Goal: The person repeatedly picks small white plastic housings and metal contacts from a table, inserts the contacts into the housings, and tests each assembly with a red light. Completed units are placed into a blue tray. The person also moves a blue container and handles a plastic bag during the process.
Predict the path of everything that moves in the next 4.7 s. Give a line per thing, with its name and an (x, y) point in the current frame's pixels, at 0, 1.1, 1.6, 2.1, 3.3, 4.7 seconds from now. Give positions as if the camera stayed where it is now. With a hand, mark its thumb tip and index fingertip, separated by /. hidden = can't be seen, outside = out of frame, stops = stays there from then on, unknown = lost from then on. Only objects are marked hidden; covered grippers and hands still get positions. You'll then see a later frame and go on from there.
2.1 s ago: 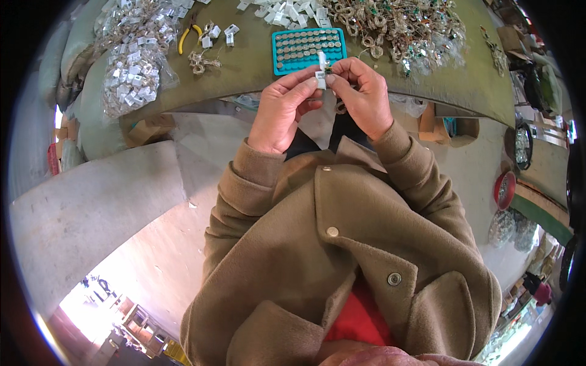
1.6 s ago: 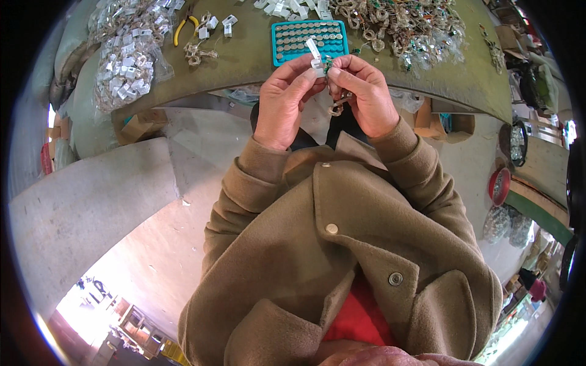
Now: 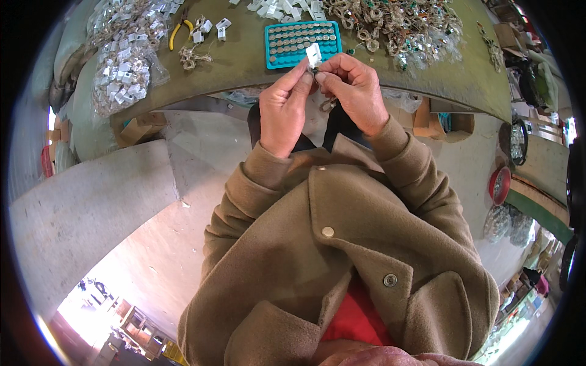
white plastic hinged housing: (314, 60) (288, 74) (270, 76) (271, 79) (270, 67) (289, 69)
left hand: (309, 77)/(310, 60) (277, 77)/(287, 73) (269, 85)/(275, 78) (273, 90)/(278, 82) (271, 81)/(275, 69) (289, 83)/(296, 75)
right hand: (321, 76)/(320, 75) (313, 91)/(312, 83) (311, 56)/(311, 51) (281, 59)/(280, 55) (277, 73)/(274, 68) (299, 73)/(292, 68)

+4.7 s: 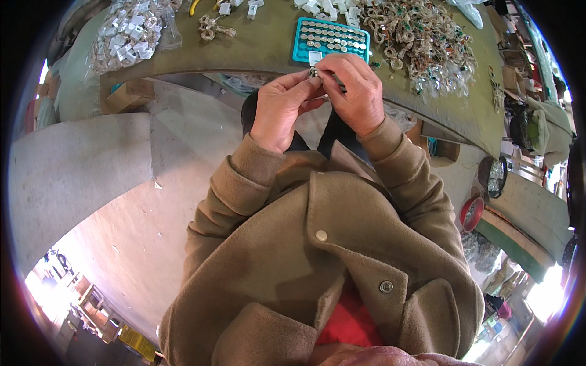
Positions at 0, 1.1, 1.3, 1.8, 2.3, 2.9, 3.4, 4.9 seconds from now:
white plastic hinged housing: (315, 66) (338, 79) (340, 83) (346, 97) (365, 104) (375, 111) (378, 113) (390, 119)
coiled LED wire with green circuit board: hidden (337, 108) (337, 109) (338, 116) (345, 129) (352, 144) (353, 140) (355, 145)
left hand: (313, 79)/(319, 74) (317, 81)/(329, 79) (319, 82)/(328, 82) (325, 89)/(337, 97) (350, 106)/(357, 107) (359, 109)/(366, 115) (362, 109)/(370, 116) (369, 112)/(373, 120)
right hand: (326, 73)/(322, 66) (337, 72)/(325, 78) (337, 73)/(322, 70) (341, 102)/(337, 83) (398, 101)/(400, 89) (417, 115)/(427, 101) (411, 115)/(424, 100) (413, 116)/(420, 110)

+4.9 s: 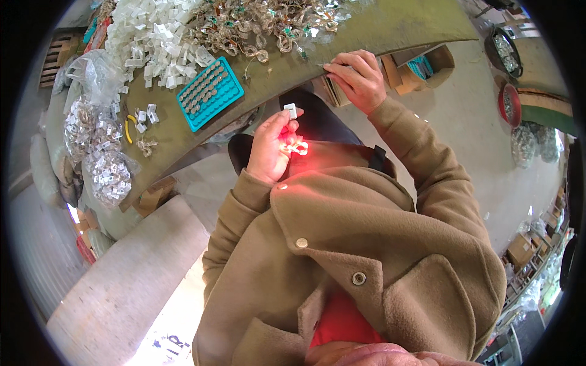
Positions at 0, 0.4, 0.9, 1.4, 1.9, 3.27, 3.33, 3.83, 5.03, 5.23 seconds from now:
white plastic hinged housing: (290, 112) (295, 105) (327, 84) (303, 95) (293, 100) (154, 123) (151, 122) (147, 125) stops
coiled LED wire with green circuit board: (296, 147) (301, 142) (304, 137) (307, 132) (301, 137) hidden hidden hidden hidden hidden
coiled LED wire with green circuit board: hidden hidden hidden hidden hidden hidden hidden (239, 76) (244, 126) (252, 124)
left hand: (284, 112)/(299, 111) (284, 103)/(302, 103) (325, 89)/(320, 81) (288, 95)/(308, 93) (278, 103)/(294, 101) (169, 125)/(159, 123) (154, 128)/(141, 125) (218, 108)/(212, 85) (235, 110)/(237, 107) (242, 106)/(245, 103)
right hand: (333, 75)/(329, 66) (334, 73)/(328, 64) (334, 73)/(329, 67) (335, 70)/(333, 64) (300, 94)/(296, 92) (246, 72)/(246, 60) (245, 70)/(244, 59) (252, 73)/(240, 71) (250, 82)/(248, 84) (246, 97)/(248, 97)

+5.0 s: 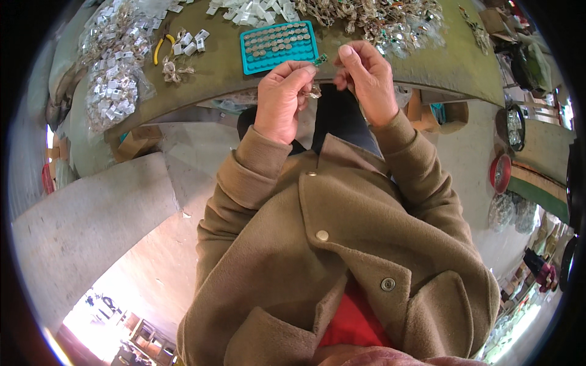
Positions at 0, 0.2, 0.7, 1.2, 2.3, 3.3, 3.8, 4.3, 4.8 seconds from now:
coiled LED wire with green circuit board: (312, 90) (319, 92) (330, 102) (324, 92) (310, 51) (314, 101) (292, 89) (301, 100) (308, 95)
white plastic hinged housing: hidden hidden hidden hidden (249, 21) (286, 58) (279, 57) (284, 55) (290, 54)
left hand: (312, 70)/(313, 69) (320, 70)/(321, 69) (331, 89)/(331, 91) (318, 78)/(323, 76) (256, 25)/(249, 22) (278, 65)/(283, 53) (275, 70)/(273, 52) (280, 71)/(279, 54) (286, 70)/(288, 58)
right hand: (339, 53)/(331, 55) (328, 64)/(325, 66) (343, 56)/(339, 59) (328, 67)/(327, 70) (325, 38)/(327, 38) (297, 58)/(300, 58) (293, 68)/(291, 67) (294, 69)/(294, 70) (296, 71)/(297, 72)

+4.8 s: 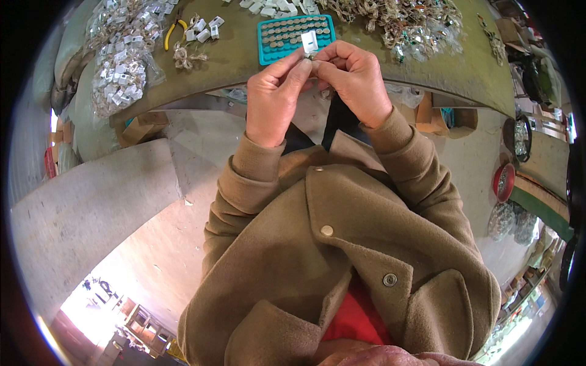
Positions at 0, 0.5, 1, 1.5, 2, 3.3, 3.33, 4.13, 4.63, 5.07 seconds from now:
white plastic hinged housing: (309, 48) (292, 59) (291, 60) (289, 60) (298, 65) (297, 57) (296, 57) (299, 61) (291, 61) (285, 56)
left hand: (304, 64)/(306, 51) (290, 65)/(295, 56) (278, 67)/(293, 58) (274, 60)/(288, 56) (299, 73)/(308, 70) (301, 70)/(307, 61) (302, 70)/(306, 62) (301, 75)/(307, 66) (286, 67)/(296, 65) (285, 65)/(294, 62)
right hand: (315, 65)/(315, 66) (312, 71)/(309, 61) (311, 73)/(313, 62) (307, 75)/(307, 56) (333, 30)/(331, 26) (308, 70)/(310, 61) (308, 71)/(310, 62) (310, 70)/(308, 62) (317, 41)/(313, 38) (314, 40)/(310, 37)

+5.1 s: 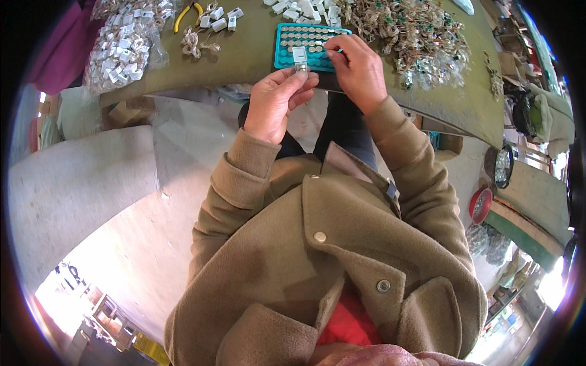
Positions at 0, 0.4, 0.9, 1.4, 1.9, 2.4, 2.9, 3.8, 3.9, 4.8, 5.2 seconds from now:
coiled LED wire with green circuit board: hidden hidden hidden hidden (335, 113) (342, 127) (349, 133) (362, 143) (360, 149) (325, 138) hidden
white plastic hinged housing: (300, 62) (314, 67) (316, 75) (327, 72) (334, 85) (339, 96) (357, 106) (368, 110) (370, 111) (339, 102) (243, 21)
left hand: (299, 72)/(307, 70) (312, 79)/(319, 74) (315, 87)/(318, 73) (322, 84)/(331, 80) (316, 86)/(328, 87) (328, 88)/(336, 98) (357, 110)/(358, 106) (358, 102)/(368, 112) (358, 102)/(367, 111) (336, 93)/(335, 106) (247, 27)/(237, 19)
right hand: (332, 52)/(329, 48) (326, 72)/(326, 63) (327, 81)/(326, 72) (327, 77)/(324, 78) (339, 79)/(321, 76) (340, 106)/(340, 86) (402, 114)/(411, 100) (394, 114)/(393, 112) (386, 113)/(384, 109) (351, 102)/(349, 97) (406, 90)/(406, 86)

